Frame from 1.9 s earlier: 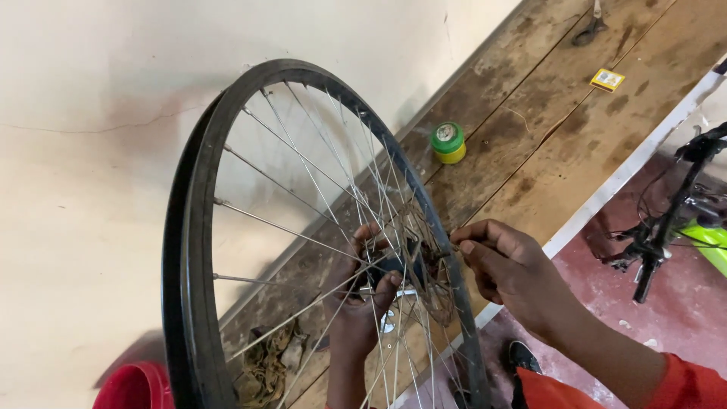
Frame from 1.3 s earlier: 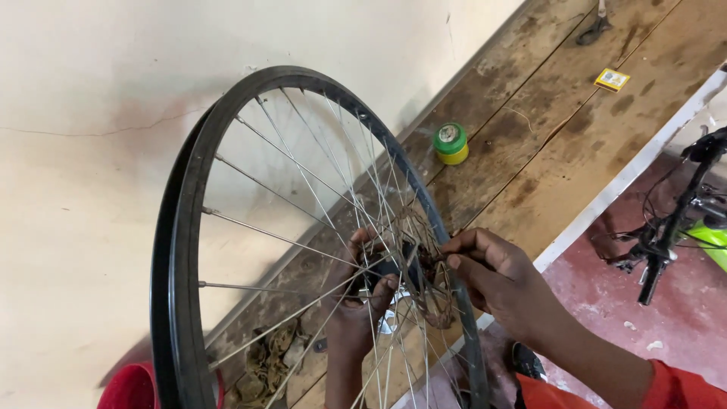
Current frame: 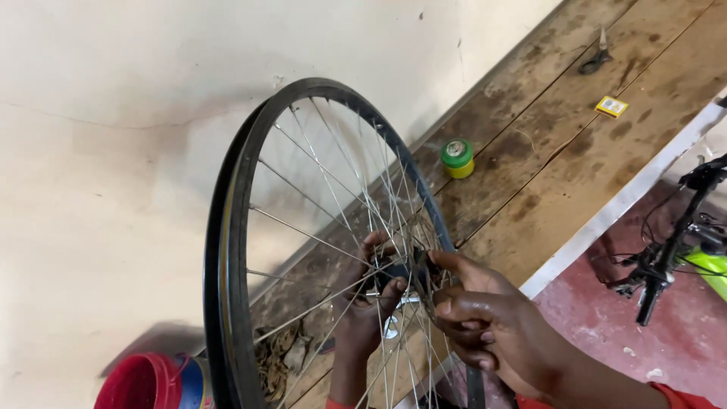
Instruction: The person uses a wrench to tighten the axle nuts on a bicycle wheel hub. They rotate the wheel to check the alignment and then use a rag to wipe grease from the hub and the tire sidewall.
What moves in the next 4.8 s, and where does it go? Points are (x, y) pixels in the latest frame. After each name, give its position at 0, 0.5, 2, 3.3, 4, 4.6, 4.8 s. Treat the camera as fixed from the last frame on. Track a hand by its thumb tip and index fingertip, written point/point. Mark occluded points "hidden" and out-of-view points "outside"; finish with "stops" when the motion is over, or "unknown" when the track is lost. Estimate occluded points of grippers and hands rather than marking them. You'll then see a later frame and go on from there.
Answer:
black spoked bicycle wheel: (392, 276) (394, 274) (387, 271) (374, 268) stops
small black axle nut: hidden hidden (503, 279) hidden (468, 319) (478, 304) (482, 299)
left hand: (406, 284)/(378, 235) (402, 283)/(375, 235) (398, 283)/(368, 233) (389, 281)/(355, 234) stops
right hand: (450, 310)/(426, 258) (469, 304)/(430, 270) (473, 288)/(444, 259) (462, 304)/(439, 278) (445, 333)/(426, 278) (458, 296)/(444, 260) (448, 304)/(431, 257)

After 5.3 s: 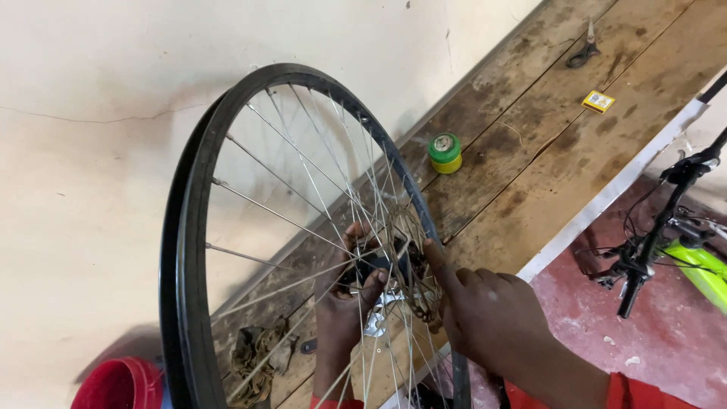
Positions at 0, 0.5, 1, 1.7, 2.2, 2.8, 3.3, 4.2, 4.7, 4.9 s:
black spoked bicycle wheel: (373, 265) (372, 262) (384, 263) (385, 263) (389, 266) (393, 266) (389, 267) (395, 266) (404, 264) (404, 265)
left hand: (387, 275)/(355, 227) (387, 273)/(354, 224) (395, 273)/(369, 227) (396, 273)/(369, 223) (403, 276)/(371, 223) (403, 274)/(377, 224) (402, 273)/(374, 223) (406, 275)/(377, 225) (418, 274)/(387, 222) (417, 275)/(389, 223)
right hand: (454, 301)/(435, 239) (453, 306)/(428, 244) (464, 304)/(458, 286) (455, 265)/(447, 247) (461, 270)/(450, 255) (457, 241)/(467, 285) (458, 268)/(457, 253) (469, 243)/(466, 220) (465, 252)/(459, 230) (466, 263)/(464, 233)

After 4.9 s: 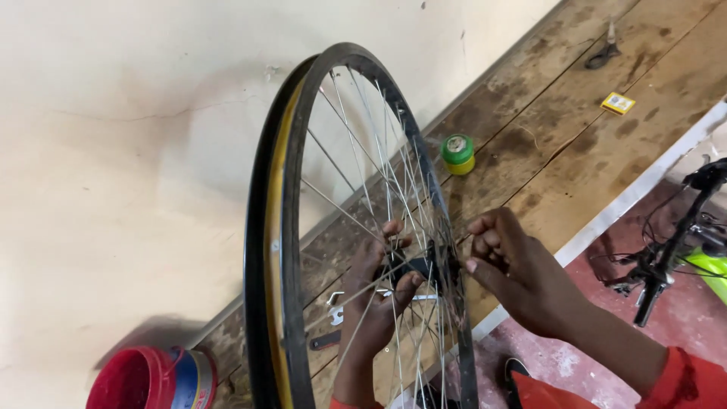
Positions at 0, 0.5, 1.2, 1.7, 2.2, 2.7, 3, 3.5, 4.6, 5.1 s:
black spoked bicycle wheel: (411, 267) (406, 265) (401, 265) (401, 263) (399, 263) (382, 259) (346, 263) (313, 245) (262, 212) (231, 208)
small black axle nut: (462, 255) (458, 252) (463, 257) (466, 261) (452, 250) (437, 239) hidden hidden hidden hidden
left hand: (424, 277)/(397, 225) (420, 276)/(391, 224) (416, 272)/(387, 223) (414, 272)/(385, 222) (416, 272)/(387, 222) (394, 265)/(357, 221) (358, 258)/(324, 241) (316, 245)/(310, 264) (263, 230)/(264, 241) (240, 245)/(246, 227)
right hand: (474, 266)/(472, 236) (466, 251)/(469, 241) (455, 258)/(465, 272) (461, 223)/(477, 292) (456, 243)/(476, 289) (497, 227)/(503, 283) (572, 291)/(588, 286) (407, 263)/(409, 234) (351, 274)/(351, 260) (328, 329)/(332, 313)

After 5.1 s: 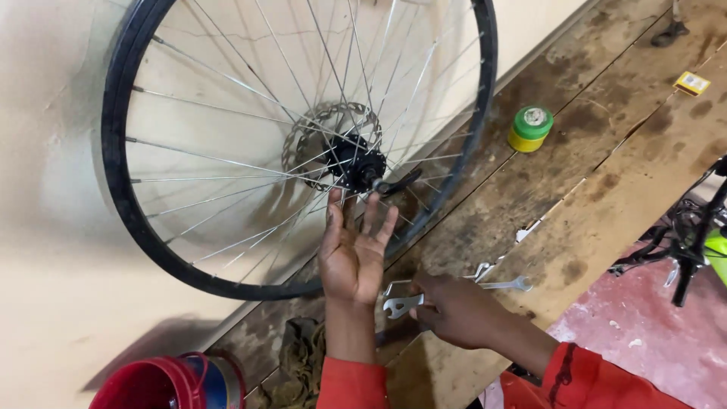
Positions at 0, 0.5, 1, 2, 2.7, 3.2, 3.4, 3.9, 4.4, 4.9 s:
black spoked bicycle wheel: (354, 161) (329, 175) stops
dark grey rag: (304, 339) (304, 339) (293, 357) (317, 354) (315, 349) (304, 340) (308, 332) (271, 355) (330, 334) (337, 348)
left hand: (332, 211)/(335, 191) (332, 335)/(331, 320) (283, 363)/(259, 356) (315, 369)/(330, 380) (315, 347)/(323, 326) (298, 373)/(300, 339) (319, 379)/(299, 359) (286, 386)/(302, 364) (296, 360)/(318, 370) (300, 353)/(332, 359)
right hand: (419, 313)/(418, 295) (382, 346)/(382, 335) (338, 351)/(332, 337) (343, 344)/(350, 337) outside outside/(284, 349) outside/(272, 390) outside/(281, 366) outside/(321, 405) outside/(309, 365)

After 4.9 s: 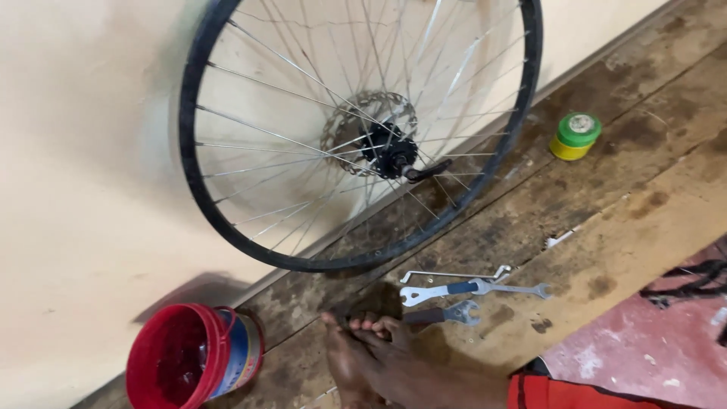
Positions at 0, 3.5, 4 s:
left hand: (322, 319)/(352, 330) (345, 320)/(339, 305) (335, 321)/(333, 307)

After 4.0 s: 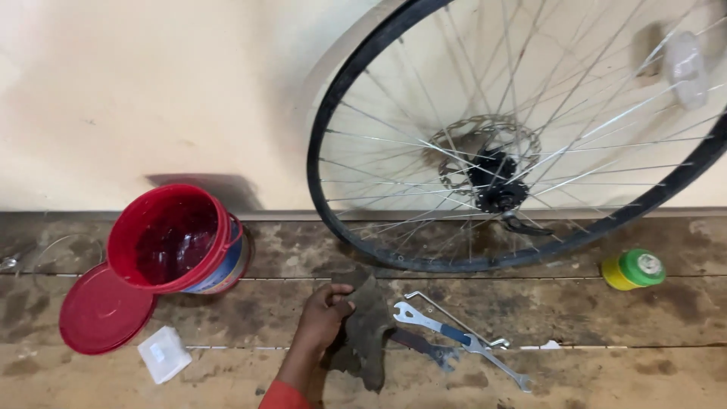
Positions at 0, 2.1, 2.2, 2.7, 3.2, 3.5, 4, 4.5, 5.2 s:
dark grey rag: (363, 326) (403, 326) (430, 337) (539, 323) (537, 346) (536, 380) (411, 346) (308, 305) (271, 318)
olive green rag: hidden hidden hidden (338, 337) (338, 337) (338, 337) (338, 337) (341, 336) (534, 395)
left hand: (348, 306)/(350, 292) (364, 310)/(363, 288) (380, 322)/(378, 294) (487, 291)/(476, 275) (544, 352)/(541, 333) (471, 356)/(465, 325) (391, 316)/(418, 315) (327, 299)/(306, 296) (349, 202)/(347, 203)

